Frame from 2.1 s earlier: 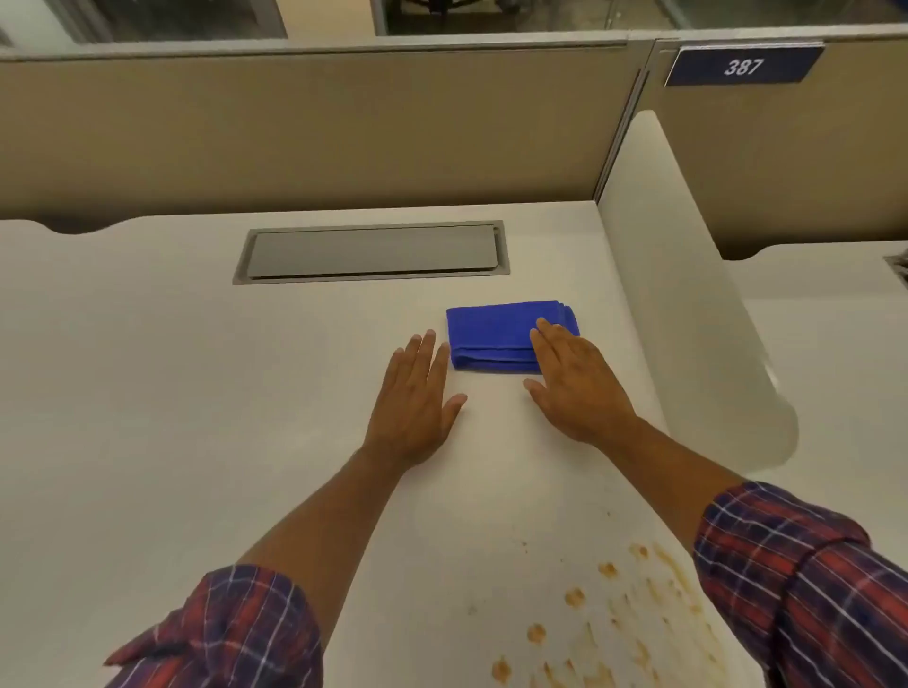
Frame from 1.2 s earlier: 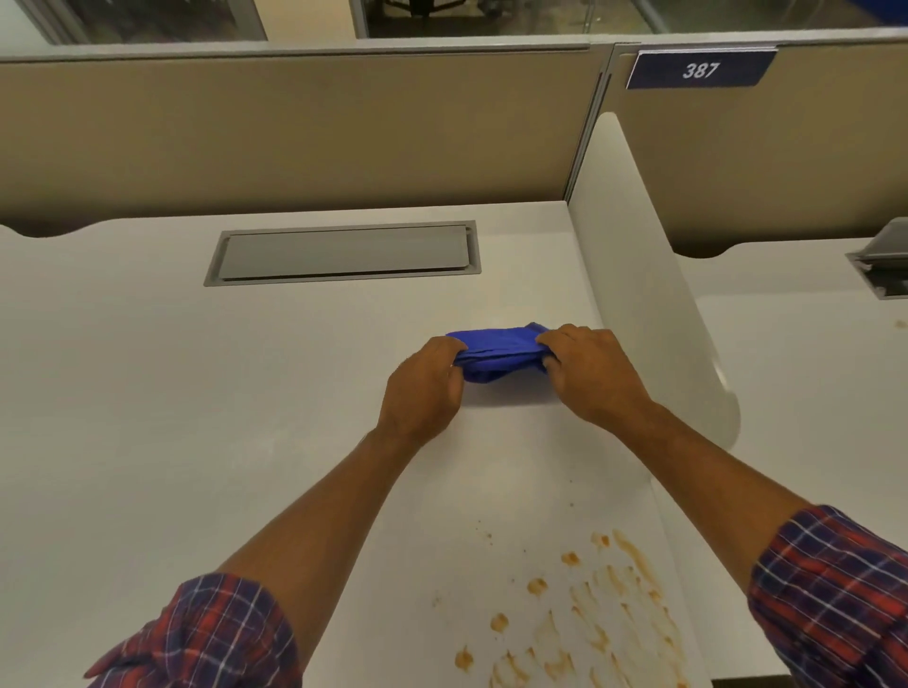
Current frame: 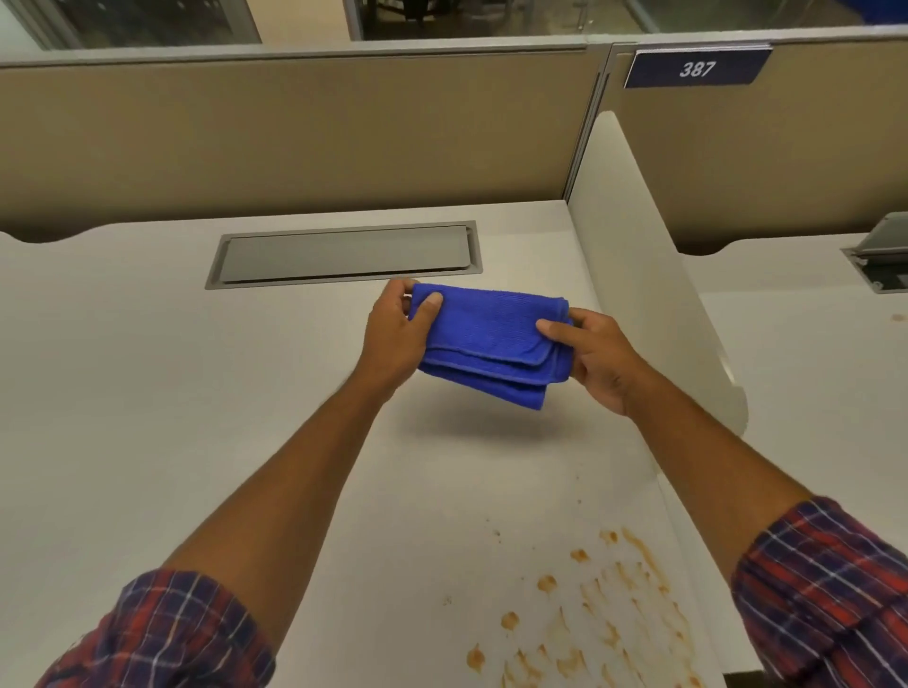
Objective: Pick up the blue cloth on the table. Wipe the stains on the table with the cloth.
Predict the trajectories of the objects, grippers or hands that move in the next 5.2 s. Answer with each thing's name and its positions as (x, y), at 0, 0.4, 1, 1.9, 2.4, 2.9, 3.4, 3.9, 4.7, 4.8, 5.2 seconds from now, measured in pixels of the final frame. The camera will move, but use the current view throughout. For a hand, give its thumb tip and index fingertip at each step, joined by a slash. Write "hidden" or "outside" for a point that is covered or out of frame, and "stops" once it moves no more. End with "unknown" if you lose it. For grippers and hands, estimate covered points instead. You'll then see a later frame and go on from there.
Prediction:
blue cloth: (492, 340) (569, 422) (586, 447) (522, 483) (563, 439) (429, 584) (489, 509) (387, 632) (436, 624) (451, 622) outside
left hand: (439, 297)/(432, 298) (532, 370)/(520, 355) (426, 440)/(414, 420) (348, 519)/(334, 472) (349, 518)/(333, 474) (334, 523)/(325, 473) (292, 588)/(275, 531) (271, 593)/(275, 533) stops
right hand: (540, 330)/(537, 327) (619, 421)/(649, 384) (537, 468)/(551, 399) (521, 463)/(509, 421) (525, 433)/(529, 391) (398, 602)/(384, 545) (458, 510)/(458, 463) (360, 655)/(346, 596) (428, 607)/(419, 564) (424, 615)/(425, 564) outside/(373, 674)

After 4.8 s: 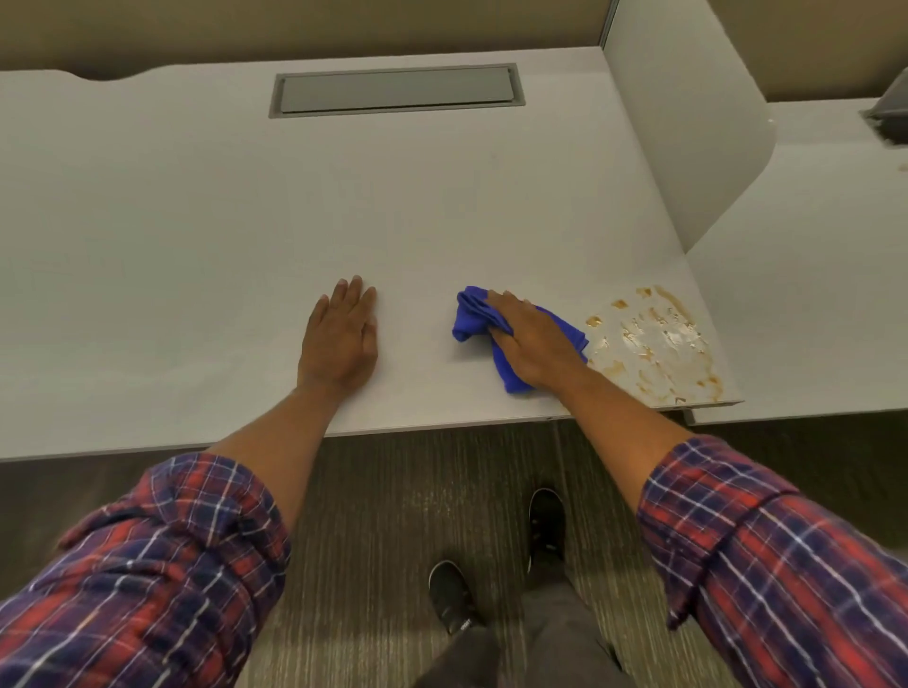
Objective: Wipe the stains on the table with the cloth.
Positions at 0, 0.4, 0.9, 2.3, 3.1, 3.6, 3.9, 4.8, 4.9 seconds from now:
blue cloth: (518, 338) (491, 392) (547, 367) (676, 323) (671, 309) (660, 363) (674, 334) (643, 322) (669, 299)
left hand: (364, 322)/(366, 293) (365, 321)/(365, 291) (388, 316)/(372, 290) (493, 294)/(475, 263) (496, 293)/(476, 264) (492, 312)/(471, 281) (492, 313)/(472, 285) (485, 314)/(468, 278) (464, 319)/(442, 280)
right hand: (497, 330)/(494, 301) (467, 406)/(459, 365) (559, 335)/(546, 337) (659, 339)/(643, 289) (644, 313)/(642, 269) (622, 370)/(635, 324) (685, 317)/(703, 290) (664, 299)/(669, 271) (689, 273)/(689, 253)

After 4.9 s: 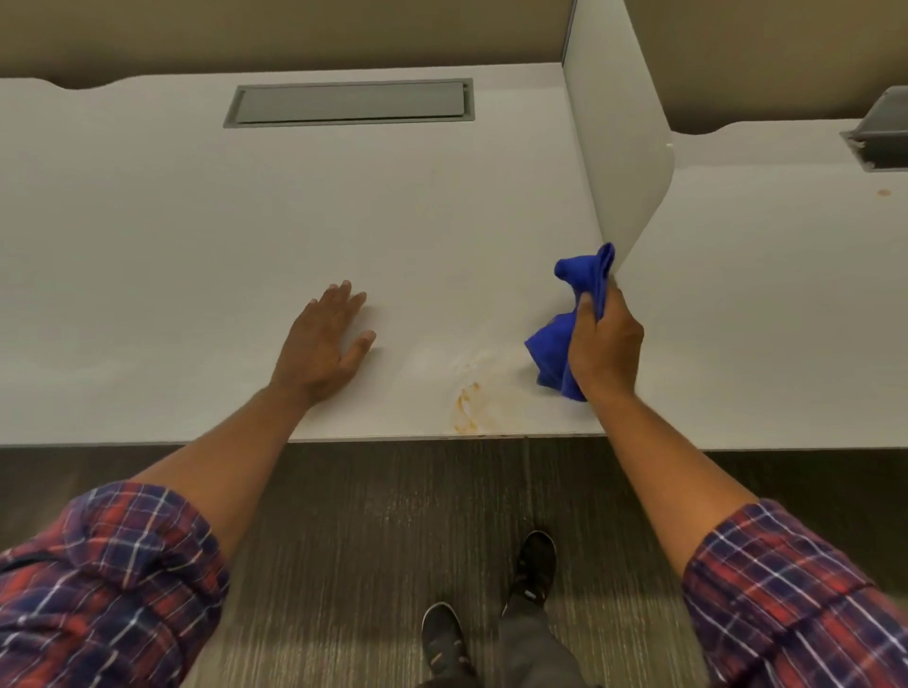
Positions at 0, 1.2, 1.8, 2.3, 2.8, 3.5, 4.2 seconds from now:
blue cloth: (573, 323) (514, 353) (498, 378) (413, 380) (573, 302) (497, 296) (426, 367)
left hand: (366, 334)/(355, 293) (347, 342)/(334, 309) (346, 341)/(332, 309) (332, 340)/(333, 307) (335, 340)/(333, 309) (338, 341)/(334, 309) (290, 341)/(297, 307)
right hand: (589, 298)/(596, 277) (522, 330)/(512, 320) (489, 372)/(500, 329) (438, 353)/(424, 346) (569, 297)/(583, 270) (476, 295)/(485, 255) (402, 370)/(418, 323)

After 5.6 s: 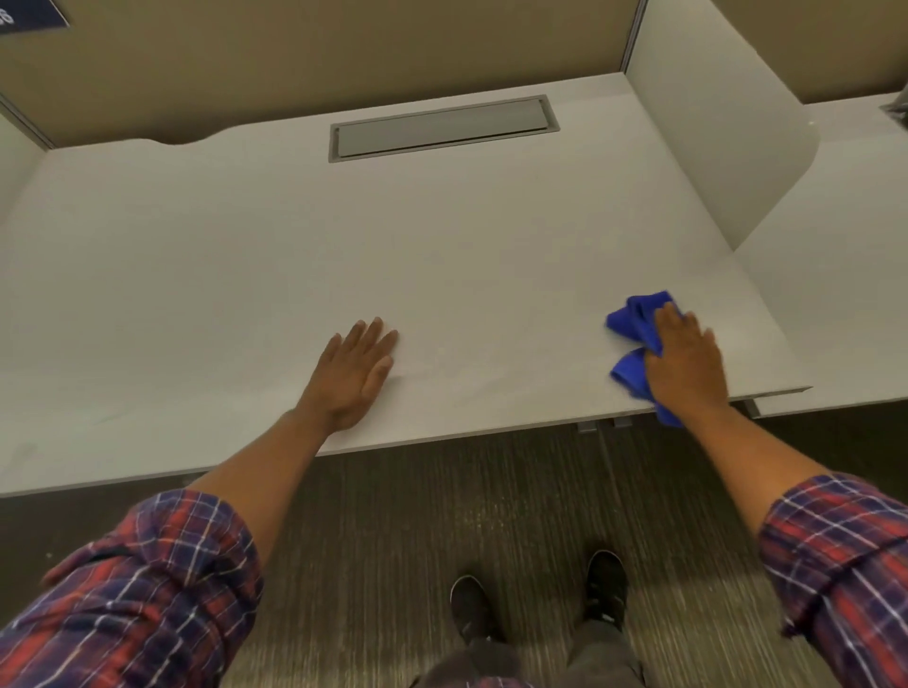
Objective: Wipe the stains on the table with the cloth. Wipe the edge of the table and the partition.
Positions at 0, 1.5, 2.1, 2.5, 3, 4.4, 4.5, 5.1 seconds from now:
blue cloth: (651, 355) (728, 336) (705, 288) (714, 308) (797, 396) (772, 275) (766, 276) (767, 288)
left hand: (385, 359)/(389, 329) (446, 346)/(435, 317) (520, 335)/(502, 304) (535, 329)/(501, 300) (672, 369)/(625, 336) (738, 286)/(702, 261) stops
right hand: (657, 356)/(662, 314) (722, 339)/(729, 298) (704, 289)/(699, 251) (710, 316)/(704, 271) (801, 379)/(785, 364) (760, 273)/(777, 257) (754, 276)/(776, 261) (772, 297)/(762, 272)

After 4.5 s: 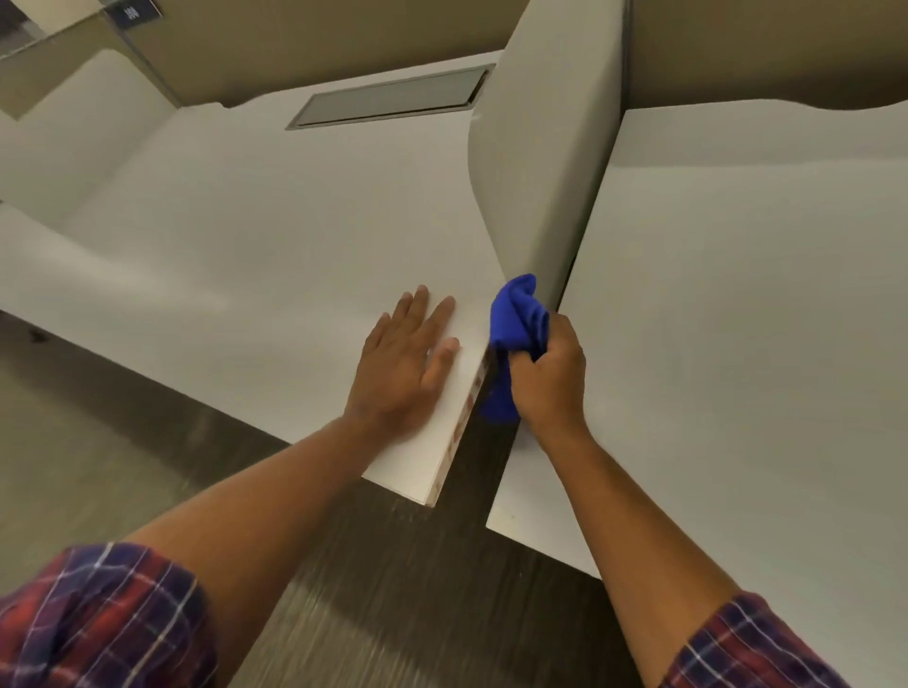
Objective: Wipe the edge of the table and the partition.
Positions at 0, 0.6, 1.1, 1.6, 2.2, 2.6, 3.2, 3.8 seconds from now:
blue cloth: (515, 340) (538, 361) (457, 490) (480, 404) (565, 330) (473, 377) (525, 319) (452, 482)
right hand: (515, 337)/(520, 323) (543, 376)/(537, 335) (471, 506)/(460, 448) (497, 424)/(481, 370) (548, 347)/(548, 338) (494, 422)/(488, 362) (515, 349)/(512, 326) (483, 488)/(482, 427)

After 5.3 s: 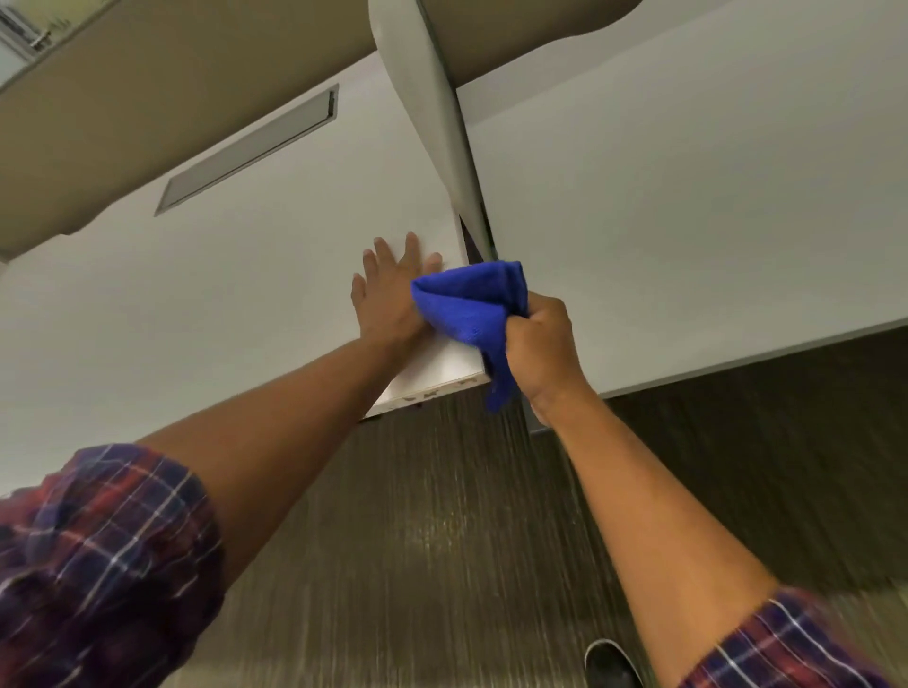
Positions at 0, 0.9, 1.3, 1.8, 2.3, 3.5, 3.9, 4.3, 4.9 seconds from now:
blue cloth: (478, 315) (539, 468) (454, 413) (458, 455) (363, 437) (352, 483) (305, 447) (314, 513) (418, 416)
left hand: (432, 274)/(407, 240) (375, 320)/(385, 274) (372, 318)/(384, 272) (371, 316)/(385, 272) (370, 316)/(388, 275) (312, 311)/(343, 280) (272, 345)/(299, 304) stops
right hand: (496, 323)/(484, 331) (524, 467)/(538, 454) (456, 437)/(485, 386) (446, 477)/(484, 439) (365, 461)/(363, 422) (360, 500)/(372, 452) (310, 465)/(307, 431) (328, 507)/(336, 500) (436, 440)/(421, 404)

